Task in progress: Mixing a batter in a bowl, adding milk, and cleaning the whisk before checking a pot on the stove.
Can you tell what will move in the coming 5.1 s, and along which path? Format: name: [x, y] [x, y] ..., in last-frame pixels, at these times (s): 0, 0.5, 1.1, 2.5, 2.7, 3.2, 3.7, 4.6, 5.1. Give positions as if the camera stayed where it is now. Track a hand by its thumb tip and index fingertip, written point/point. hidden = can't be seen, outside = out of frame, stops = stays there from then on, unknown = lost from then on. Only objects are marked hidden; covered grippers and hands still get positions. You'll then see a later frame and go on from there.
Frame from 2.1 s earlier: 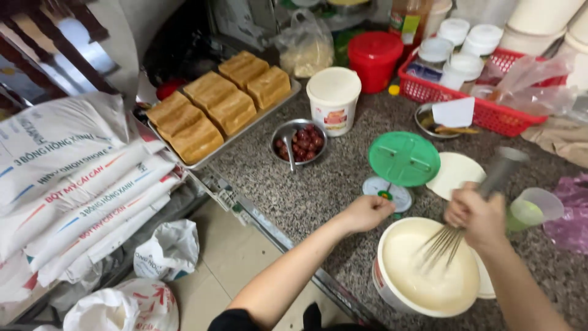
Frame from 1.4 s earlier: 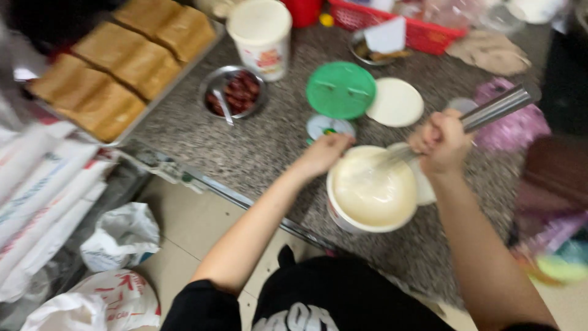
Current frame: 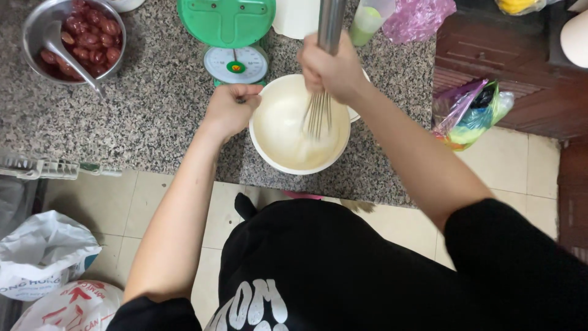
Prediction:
large metal balloon whisk: [325, 63] [279, 75] [268, 80] [262, 79] [289, 87] [274, 93] [271, 79] [264, 56] [350, 66]
left hand: [259, 100]/[262, 93] [277, 101]/[260, 62] [281, 68]/[277, 84] [280, 66]/[282, 91] [301, 65]/[297, 87] [294, 75]/[289, 94] [293, 64]/[290, 80] [289, 36]/[287, 55] [297, 112]/[275, 75]
right hand: [301, 63]/[322, 73] [268, 59]/[267, 74] [347, 82]/[327, 87] [339, 86]/[327, 90] [336, 86]/[326, 90] [336, 86]/[326, 88] [334, 87]/[324, 90] [345, 69]/[330, 71] [334, 40]/[327, 51]

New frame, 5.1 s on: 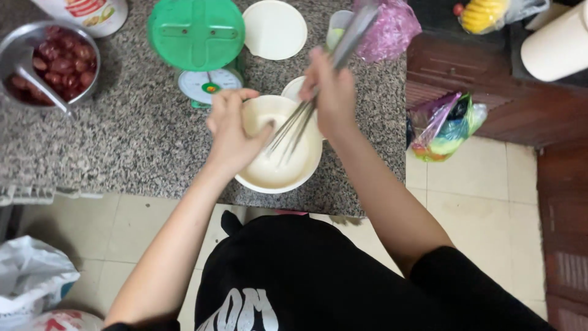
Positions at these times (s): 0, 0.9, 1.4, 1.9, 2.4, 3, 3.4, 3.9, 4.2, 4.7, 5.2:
large metal balloon whisk: [322, 83] [298, 89] [317, 70] [305, 83] [304, 88] [304, 93] [310, 88] [307, 90] [305, 83] stops
left hand: [273, 127]/[250, 92] [229, 98]/[232, 100] [227, 100]/[231, 102] [222, 97]/[228, 101] [213, 98]/[226, 104] [214, 98]/[228, 106] [215, 97]/[230, 105] [215, 100]/[231, 109] [214, 99]/[228, 108] [222, 101]/[231, 109] [223, 103]/[230, 110]
right hand: [304, 59]/[299, 69] [302, 47]/[316, 71] [309, 37]/[321, 60] [291, 60]/[309, 80] [315, 46]/[323, 74] [313, 51]/[321, 75] [296, 67]/[312, 86] [312, 51]/[321, 80] [310, 48]/[319, 79] [279, 63]/[290, 80] [291, 62]/[310, 82]

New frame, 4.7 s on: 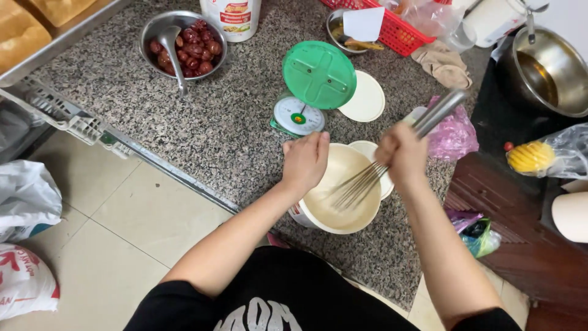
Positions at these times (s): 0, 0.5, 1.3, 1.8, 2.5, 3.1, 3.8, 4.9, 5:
large metal balloon whisk: [397, 153] [410, 153] [382, 161] [410, 154] [393, 157] [414, 152] [405, 176] [402, 152] [390, 143]
left hand: [325, 135]/[323, 144] [326, 137]/[324, 144] [327, 138]/[324, 147] [326, 138]/[323, 150] [323, 138]/[325, 149] [323, 138]/[326, 151] [312, 133]/[319, 145] [320, 156]/[320, 158] [320, 157]/[321, 161]
right hand: [388, 128]/[393, 144] [410, 132]/[418, 153] [380, 143]/[392, 160] [415, 127]/[417, 149] [403, 133]/[405, 151] [407, 130]/[415, 152] [400, 152]/[406, 172] [409, 130]/[409, 140] [396, 119]/[397, 131]

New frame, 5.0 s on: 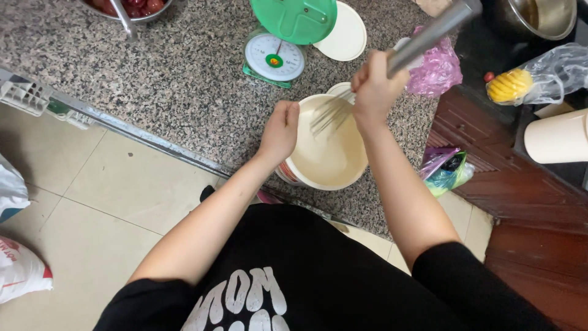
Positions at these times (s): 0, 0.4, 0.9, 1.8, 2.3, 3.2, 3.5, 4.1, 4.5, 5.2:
large metal balloon whisk: [372, 81] [323, 94] [371, 121] [306, 92] [366, 105] [303, 92] [330, 147] [389, 77] [313, 50] [354, 125]
white plastic tub of batter: [322, 143] [318, 144] [318, 138] [319, 128] [317, 118] [318, 108] [312, 122] [318, 119] [318, 119] [310, 115]
left hand: [295, 105]/[296, 109] [288, 107]/[300, 107] [271, 120]/[277, 122] [285, 93]/[293, 94] [257, 120]/[255, 113] [273, 94]/[284, 79] [285, 82]/[297, 76] [282, 140]/[269, 119] [277, 129]/[271, 97] [275, 93]/[282, 77]
right hand: [378, 52]/[379, 66] [315, 83]/[325, 92] [360, 106]/[362, 116] [292, 94]/[300, 97] [360, 100]/[367, 112] [288, 96]/[295, 98] [311, 167]/[332, 165] [388, 50]/[395, 66] [298, 28]/[302, 39] [334, 132]/[341, 134]

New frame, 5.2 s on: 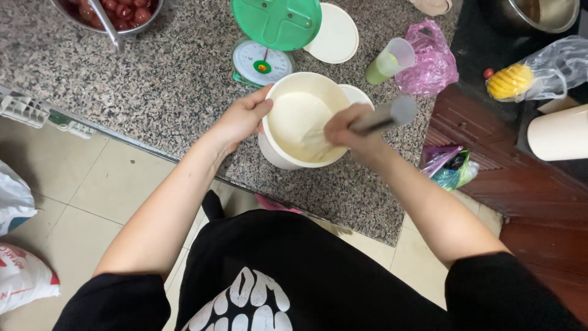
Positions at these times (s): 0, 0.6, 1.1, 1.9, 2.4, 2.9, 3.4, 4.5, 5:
large metal balloon whisk: [349, 129] [356, 83] [378, 79] [382, 75] [388, 75] [418, 78] [416, 80] [415, 92] [430, 100]
white plastic tub of batter: [305, 121] [308, 125] [306, 130] [308, 126] [308, 127] [311, 128] [313, 128] [321, 131] [321, 131]
left hand: [271, 100]/[278, 84] [276, 106]/[286, 90] [273, 106]/[280, 92] [273, 106]/[280, 91] [273, 106]/[282, 93] [274, 108]/[283, 100] [277, 108]/[285, 99] [337, 114]/[337, 98] [326, 105]/[324, 104]
right hand: [329, 136]/[337, 138] [356, 62]/[362, 79] [381, 54]/[385, 77] [389, 51]/[393, 70] [384, 53]/[394, 70] [429, 48]/[433, 68] [415, 57]/[419, 75] [422, 72]/[426, 91] [444, 84]/[442, 103]

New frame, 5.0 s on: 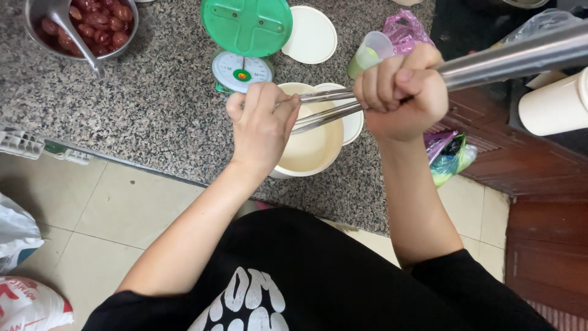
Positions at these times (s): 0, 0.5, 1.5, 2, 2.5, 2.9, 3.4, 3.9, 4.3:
large metal balloon whisk: [395, 88] [423, 93] [391, 120] [375, 80] [406, 80] [419, 81] [433, 80] [438, 78] [421, 89]
left hand: [299, 104]/[297, 104] [279, 109]/[276, 104] [323, 129]/[325, 119] [321, 113]/[323, 109] [313, 125]/[314, 121] [304, 127]/[304, 124] [294, 128]/[291, 123] [282, 133]/[283, 126] [299, 119]/[299, 106]
right hand: [405, 71]/[406, 90] [456, 73]/[449, 92] [395, 135]/[407, 135] [388, 35]/[382, 67] [439, 38]/[428, 75] [463, 39]/[447, 75] [489, 38]/[469, 75] [502, 31]/[481, 67] [455, 50]/[439, 89]

